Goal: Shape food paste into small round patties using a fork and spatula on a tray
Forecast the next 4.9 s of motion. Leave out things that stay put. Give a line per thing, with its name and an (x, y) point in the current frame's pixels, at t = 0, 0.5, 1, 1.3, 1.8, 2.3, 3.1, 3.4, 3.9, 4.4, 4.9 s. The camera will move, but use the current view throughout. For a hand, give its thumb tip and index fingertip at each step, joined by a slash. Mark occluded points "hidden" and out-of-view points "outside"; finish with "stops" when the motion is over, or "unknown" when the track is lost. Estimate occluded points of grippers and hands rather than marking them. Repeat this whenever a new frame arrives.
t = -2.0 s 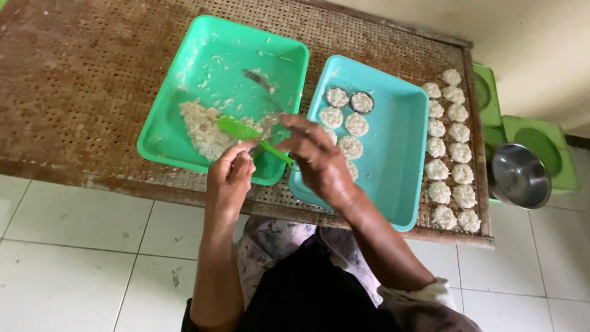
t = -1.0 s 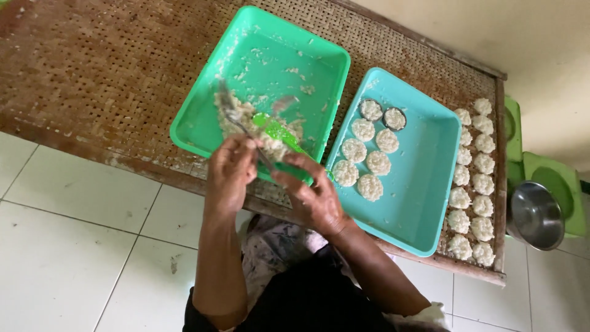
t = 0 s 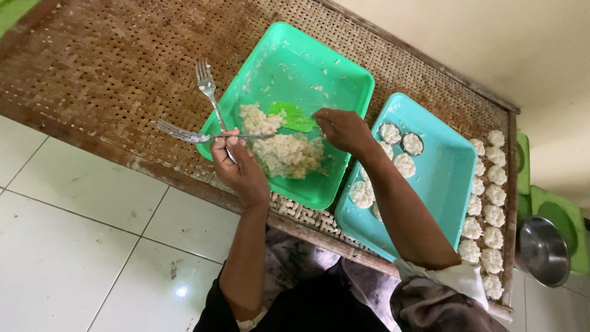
green plastic spatula: (309, 122) (312, 134) (324, 133) (317, 140) (423, 133) (428, 151) (430, 151) (432, 141) (337, 149) (333, 159) (452, 157)
metal fork: (217, 110) (211, 113) (211, 114) (211, 114) (216, 116) (224, 118) stops
right hand: (320, 119)/(315, 117) (325, 131)/(317, 134) (334, 129)/(331, 125) (328, 137)/(324, 142) (433, 144)/(425, 135) (448, 167)/(440, 155) (445, 163)/(440, 154) (442, 159)/(436, 142) (346, 151)/(344, 145) (346, 161)/(337, 157) (465, 168)/(454, 162)

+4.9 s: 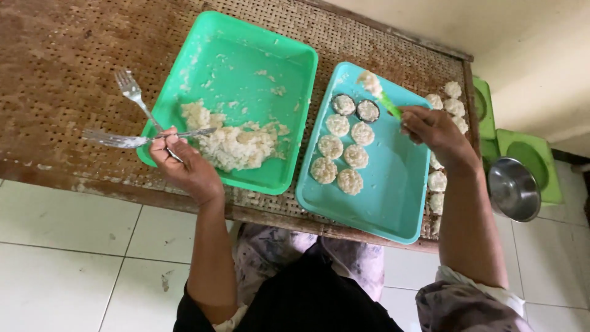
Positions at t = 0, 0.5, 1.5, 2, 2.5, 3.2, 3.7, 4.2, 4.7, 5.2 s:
green plastic spatula: (392, 109) (391, 119) (387, 123) (395, 118) (394, 122) (257, 149) (263, 151) stops
metal fork: (152, 139) (151, 141) (151, 141) (152, 140) (150, 138) (175, 138) (367, 122) (442, 103) (418, 120) (419, 121)
metal fork: (149, 115) (150, 115) (149, 117) (150, 119) (150, 117) (186, 100) (392, 112) (371, 118) (365, 117) (367, 118)
left hand: (170, 138)/(173, 135) (171, 140)/(174, 137) (169, 140)/(173, 136) (168, 139)/(172, 137) (170, 137)/(171, 137) (203, 141)/(208, 138) (385, 137)/(385, 134) (369, 124)/(372, 106) (363, 125)/(367, 113) (364, 125)/(369, 112)
right hand: (404, 117)/(396, 113) (413, 132)/(404, 123) (414, 138)/(398, 128) (414, 136)/(403, 122) (406, 142)/(401, 125) (291, 174)/(286, 145) (398, 148)/(383, 141) (469, 113)/(455, 109) (438, 123)/(428, 123) (435, 121)/(426, 122)

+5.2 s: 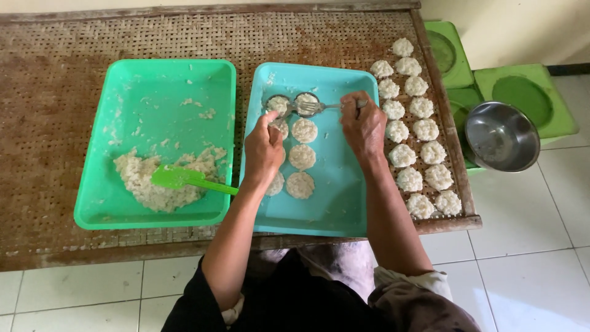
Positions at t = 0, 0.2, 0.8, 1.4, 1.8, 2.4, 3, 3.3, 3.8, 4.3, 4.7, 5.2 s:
metal fork: (334, 106) (339, 103) (333, 102) (317, 105) (315, 103) (305, 107) (303, 96) (308, 103) (305, 94) (294, 96) stops
metal fork: (277, 121) (275, 121) (276, 121) (253, 130) (242, 132) (246, 133) (246, 129) (251, 130) (235, 132) (230, 131) stops
left hand: (274, 130)/(278, 113) (273, 131)/(276, 114) (277, 128)/(279, 113) (249, 137)/(252, 121) (236, 141)/(239, 124) (241, 141)/(243, 126) (244, 136)/(244, 121) (250, 138)/(251, 123) (231, 141)/(232, 124) (226, 141)/(227, 123) stops
right hand: (349, 100)/(342, 103) (354, 98)/(346, 99) (342, 99)/(337, 101) (327, 98)/(321, 101) (323, 98)/(319, 103) (308, 104)/(300, 107) (319, 92)/(310, 95) (315, 99)/(308, 102) (322, 89)/(314, 91) (304, 86)/(300, 92) (297, 83)/(294, 93) (298, 81)/(296, 91)

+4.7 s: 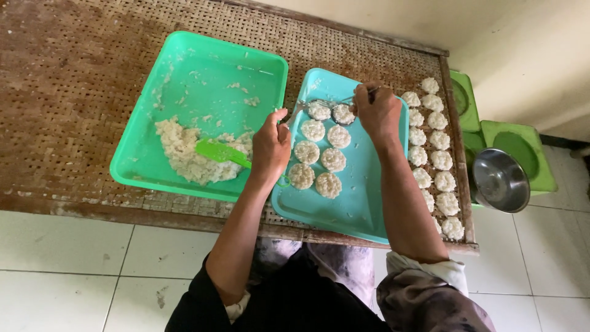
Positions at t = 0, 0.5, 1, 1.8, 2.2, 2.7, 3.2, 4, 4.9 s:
metal fork: (349, 100) (348, 100) (342, 95) (367, 104) (354, 100) (351, 97) (363, 94) (364, 97) (182, 161)
metal fork: (289, 118) (290, 118) (289, 116) (301, 125) (301, 120) (303, 122) (305, 121) (299, 131) (195, 134)
left hand: (283, 126)/(288, 111) (285, 127)/(289, 112) (284, 127)/(289, 112) (299, 132)/(302, 118) (297, 130)/(301, 114) (299, 128)/(303, 114) (300, 130)/(304, 116) (294, 140)/(305, 131) (199, 162)/(214, 158)
right hand: (361, 91)/(353, 99) (361, 90)/(354, 98) (356, 85)/(349, 94) (372, 97)/(364, 105) (368, 93)/(361, 98) (357, 92)/(353, 94) (366, 91)/(361, 94) (373, 107)/(367, 98) (340, 108)/(336, 89)

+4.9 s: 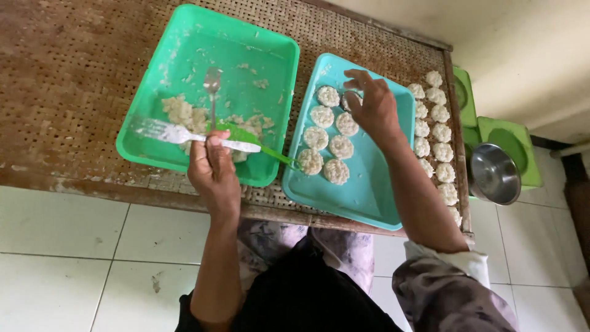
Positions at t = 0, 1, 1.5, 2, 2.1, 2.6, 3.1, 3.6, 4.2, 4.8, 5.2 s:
metal fork: (198, 137) (207, 146) (211, 146) (210, 144) (209, 145) (210, 143) (213, 147) (212, 143) stops
left hand: (216, 140)/(230, 137) (221, 144)/(235, 148) (224, 143)/(238, 146) (225, 142)/(238, 145) (225, 141)/(237, 146) (225, 141)/(237, 144) (227, 144)/(239, 145) (226, 140)/(238, 144) (226, 134)/(236, 145) stops
right hand: (349, 97)/(346, 78) (315, 103)/(328, 83) (314, 102)/(329, 76) (312, 102)/(325, 75) (311, 102)/(324, 74) (335, 91)/(326, 76) (334, 110)/(319, 87) stops

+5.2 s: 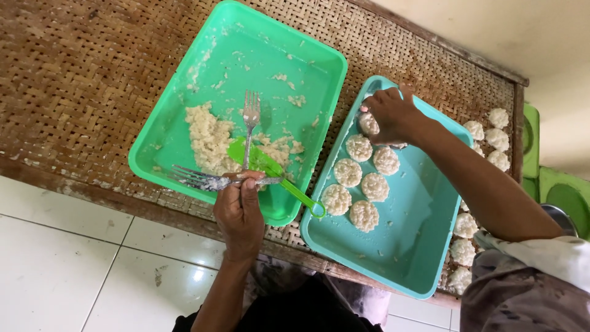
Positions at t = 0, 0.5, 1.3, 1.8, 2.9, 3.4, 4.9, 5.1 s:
metal fork: (249, 135) (251, 137) (253, 150) stops
dark ring mold: (396, 144) (396, 144) (397, 136) (397, 136) (397, 133) (446, 176) (393, 256) (393, 256)
left hand: (251, 176)/(261, 189) (253, 179)/(263, 190) (252, 187)/(264, 191) stops
right hand: (373, 140)/(369, 107) (408, 129)/(405, 105) (378, 141)/(403, 124) (382, 141)/(406, 125) (378, 140)/(402, 121) (426, 170)/(438, 149) (355, 131)/(378, 106) (355, 130)/(378, 104)

